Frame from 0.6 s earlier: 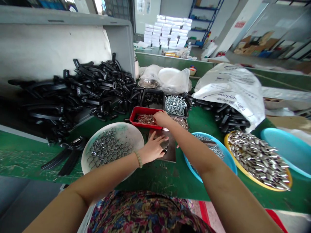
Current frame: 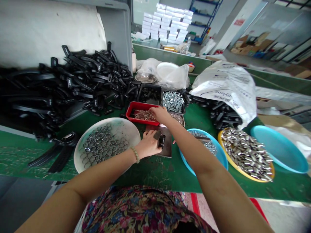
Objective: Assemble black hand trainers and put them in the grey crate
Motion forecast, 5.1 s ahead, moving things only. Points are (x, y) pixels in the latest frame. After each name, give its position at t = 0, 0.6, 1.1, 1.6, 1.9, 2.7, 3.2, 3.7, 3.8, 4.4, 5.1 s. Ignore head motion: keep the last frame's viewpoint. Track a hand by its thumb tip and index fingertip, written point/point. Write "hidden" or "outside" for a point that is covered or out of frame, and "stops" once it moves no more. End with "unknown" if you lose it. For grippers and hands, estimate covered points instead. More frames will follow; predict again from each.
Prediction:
wooden-handled hammer: (204, 140) (204, 140) (204, 140) (198, 159) (187, 152) (230, 170) stops
black hand trainer handle with slotted head: (158, 140) (159, 141) (159, 141) (159, 141) (159, 141) (163, 138) (158, 141) (157, 136) (157, 136) (163, 142) (157, 160)
silver coil spring: hidden hidden hidden hidden hidden (232, 133) (192, 135) (165, 136) (165, 136) (174, 135) (165, 152)
left hand: (160, 147)/(161, 136) (160, 148)/(160, 138) (160, 147)/(160, 138) (159, 147)/(159, 137) (159, 147)/(160, 136) (171, 134)/(165, 124) (168, 130)/(163, 130) (167, 140)/(164, 126) (167, 140)/(164, 125) (173, 138)/(172, 137) (167, 152)/(165, 157)
right hand: (153, 113)/(150, 113) (165, 136)/(165, 138) (167, 140)/(165, 137) (189, 145)/(187, 140) (175, 141)/(172, 135) (228, 135)/(235, 134) (196, 135)/(194, 133) (170, 133)/(169, 135) (169, 134)/(167, 134) (175, 116)/(173, 114) (205, 85)/(204, 85)

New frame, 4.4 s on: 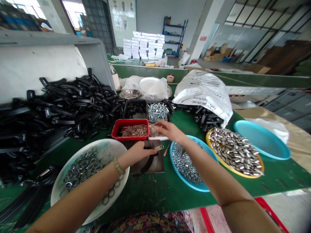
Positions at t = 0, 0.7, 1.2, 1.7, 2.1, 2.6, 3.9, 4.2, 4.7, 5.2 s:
wooden-handled hammer: (211, 176) (211, 176) (211, 176) (211, 176) (211, 176) (211, 176) (211, 176) (211, 176) (213, 176) (204, 181)
black hand trainer handle with slotted head: (150, 158) (144, 180) (141, 206) (145, 188) (146, 188) (143, 159) (143, 164) (143, 164) (146, 163) (147, 165)
black hand trainer handle with curved head: hidden (178, 97) (184, 162) (170, 191) (164, 193) (144, 147) (143, 152) (143, 152) (150, 151) (150, 153)
silver coil spring: (158, 148) (148, 170) (149, 206) (150, 161) hidden hidden (156, 156) (156, 156) (155, 157) hidden
left hand: (158, 152)/(157, 150) (149, 170)/(150, 175) (144, 214)/(141, 202) (150, 167)/(150, 170) (154, 165)/(150, 167) (150, 165)/(153, 163) unknown
right hand: (158, 128)/(157, 126) (181, 95)/(181, 94) (179, 141)/(177, 148) (160, 155)/(159, 168) (155, 154)/(156, 166) (143, 131)/(144, 131) (159, 152)/(160, 154) (159, 153)/(160, 154) (187, 152)/(188, 147) (185, 155)/(185, 152)

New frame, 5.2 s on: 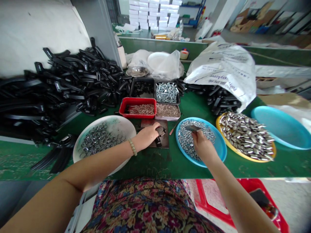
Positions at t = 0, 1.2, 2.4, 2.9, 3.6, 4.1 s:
wooden-handled hammer: (210, 157) (208, 146) stops
black hand trainer handle with slotted head: (153, 140) (152, 133) stops
black hand trainer handle with curved head: (156, 130) (159, 144) (159, 143) (160, 143) stops
left hand: (157, 132)/(160, 132) (155, 135)/(152, 139) (158, 129)/(158, 127) (156, 136)/(155, 138) (155, 140)/(158, 134) (155, 140)/(158, 134)
right hand: (191, 135)/(191, 133) (177, 117)/(177, 116) (169, 127)/(167, 127) (167, 127)/(167, 128) (164, 125)/(163, 126) (163, 127)/(162, 129)

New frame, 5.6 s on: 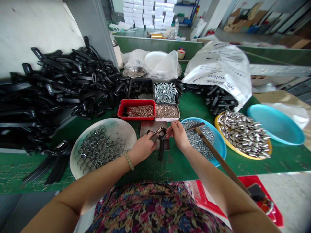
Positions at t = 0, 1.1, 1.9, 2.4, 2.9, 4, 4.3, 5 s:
wooden-handled hammer: (217, 155) (182, 146) (178, 153) (196, 154) (194, 154) (181, 156) (177, 152) (222, 161)
left hand: (156, 142)/(158, 136) (155, 143)/(159, 136) (157, 114)/(155, 112) (165, 105)/(163, 108) (161, 134)/(159, 133) (150, 150)/(154, 141) (146, 144)/(149, 138) (129, 108)/(129, 111)
right hand: (171, 122)/(171, 127) (178, 138)/(175, 130) (175, 146)/(172, 138) (193, 142)/(189, 137) (190, 144)/(185, 141) (178, 151)/(174, 141) (178, 149)/(175, 141) (162, 144)/(166, 145)

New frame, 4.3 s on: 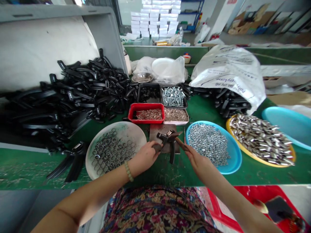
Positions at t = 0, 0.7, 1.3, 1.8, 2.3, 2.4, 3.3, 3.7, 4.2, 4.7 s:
wooden-handled hammer: (191, 155) (233, 161) stops
black hand trainer handle with slotted head: (160, 143) (162, 144) (176, 146) (174, 142) (173, 145) (172, 143) (49, 161) (56, 160) (57, 167) (57, 167)
black hand trainer handle with curved head: (172, 149) (173, 144) (189, 149) (187, 146) (186, 149) (185, 149) (68, 163) (72, 165) (70, 168) (70, 168)
silver coil spring: (169, 133) (170, 133) (181, 130) (181, 124) (180, 125) (179, 125) (63, 142) (68, 144) (75, 146) (75, 146)
left hand: (157, 147)/(160, 141) (139, 112)/(139, 115) (142, 112)/(142, 112) (164, 126)/(162, 124) (164, 133)/(164, 127) (162, 135)/(164, 128) (61, 159)/(59, 163) (65, 162)/(59, 167) (149, 98)/(147, 97) (152, 98)/(151, 98)
right hand: (191, 153)/(187, 144) (173, 147)/(177, 148) (188, 145)/(188, 149) (187, 141)/(188, 149) (186, 144)/(186, 152) (185, 142)/(184, 147) (175, 104)/(177, 106) (176, 101)/(177, 102) (179, 123)/(177, 121) (179, 130)/(179, 126)

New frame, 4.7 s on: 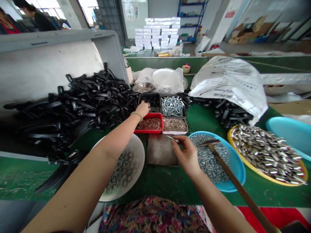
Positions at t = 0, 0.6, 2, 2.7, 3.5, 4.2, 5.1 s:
silver bolt: (171, 138) (184, 144) (167, 167) (163, 161) (186, 156) (201, 152) (211, 151)
small black plastic knob: hidden (159, 105) (164, 171) (164, 170) (188, 163) (202, 160) (211, 159)
left hand: (151, 109)/(150, 108) (159, 109)/(160, 106) (165, 174)/(166, 168) (130, 150)/(130, 149) (176, 149)/(176, 147) (203, 153)/(202, 145) (196, 131)/(194, 134)
right hand: (175, 144)/(174, 140) (185, 148)/(184, 144) (167, 163)/(168, 168) (165, 172)/(161, 169) (191, 164)/(187, 160) (206, 165)/(203, 154) (214, 163)/(212, 156)

